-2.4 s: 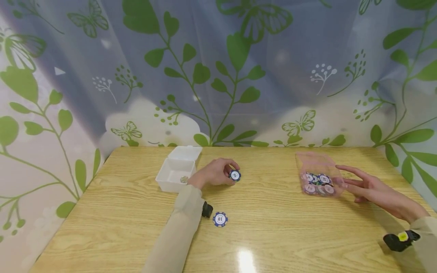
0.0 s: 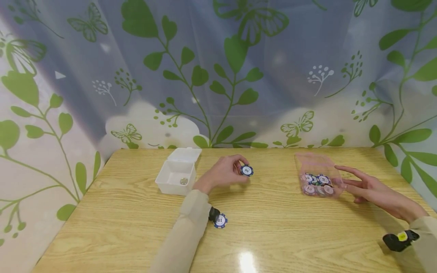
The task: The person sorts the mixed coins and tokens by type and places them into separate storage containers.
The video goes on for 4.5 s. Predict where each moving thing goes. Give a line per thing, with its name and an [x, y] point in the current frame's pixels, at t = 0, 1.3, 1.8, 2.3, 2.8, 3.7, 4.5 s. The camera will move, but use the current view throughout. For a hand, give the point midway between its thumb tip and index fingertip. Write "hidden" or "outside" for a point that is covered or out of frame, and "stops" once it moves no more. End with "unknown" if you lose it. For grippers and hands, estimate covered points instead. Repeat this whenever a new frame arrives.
dark blue poker chip: [247, 171] [268, 175] [278, 175] [286, 176] [294, 177] [311, 173] [316, 175]
left hand: [246, 171] [267, 175] [275, 176] [283, 176] [292, 177] [308, 173] [313, 176]

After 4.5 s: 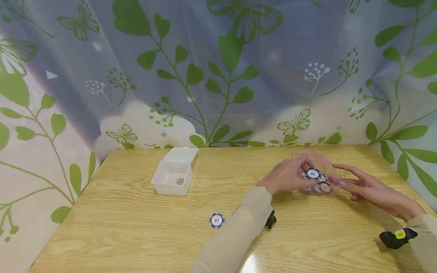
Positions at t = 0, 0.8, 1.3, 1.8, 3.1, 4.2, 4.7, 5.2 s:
left hand: [310, 174] [310, 176] [307, 175] [301, 172] [283, 173] [264, 178] [255, 181] [242, 189]

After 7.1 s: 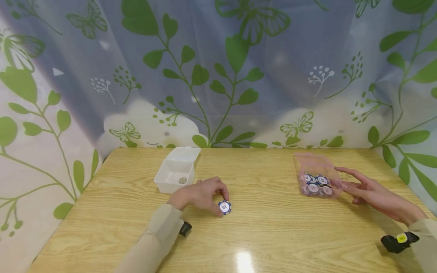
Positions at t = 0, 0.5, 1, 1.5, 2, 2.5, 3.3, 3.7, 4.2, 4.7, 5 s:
blue poker chip marked 10: [225, 207] [225, 203] [224, 204] [225, 204] [224, 204] [225, 198] [238, 188] [248, 187] [260, 186] [277, 182] [287, 179]
left hand: [224, 206] [227, 203] [224, 204] [226, 204] [226, 206] [228, 200] [241, 189] [250, 188] [263, 187] [278, 184] [288, 180]

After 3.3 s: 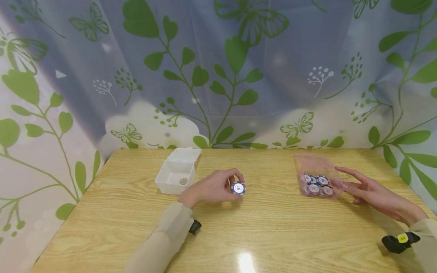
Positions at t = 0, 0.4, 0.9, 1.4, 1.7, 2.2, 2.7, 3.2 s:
blue poker chip marked 10: [238, 188] [249, 187] [261, 186] [277, 183] [287, 180] [296, 177] [307, 174] [314, 170]
left hand: [241, 189] [251, 189] [263, 188] [279, 184] [288, 180] [297, 178] [307, 174] [315, 171]

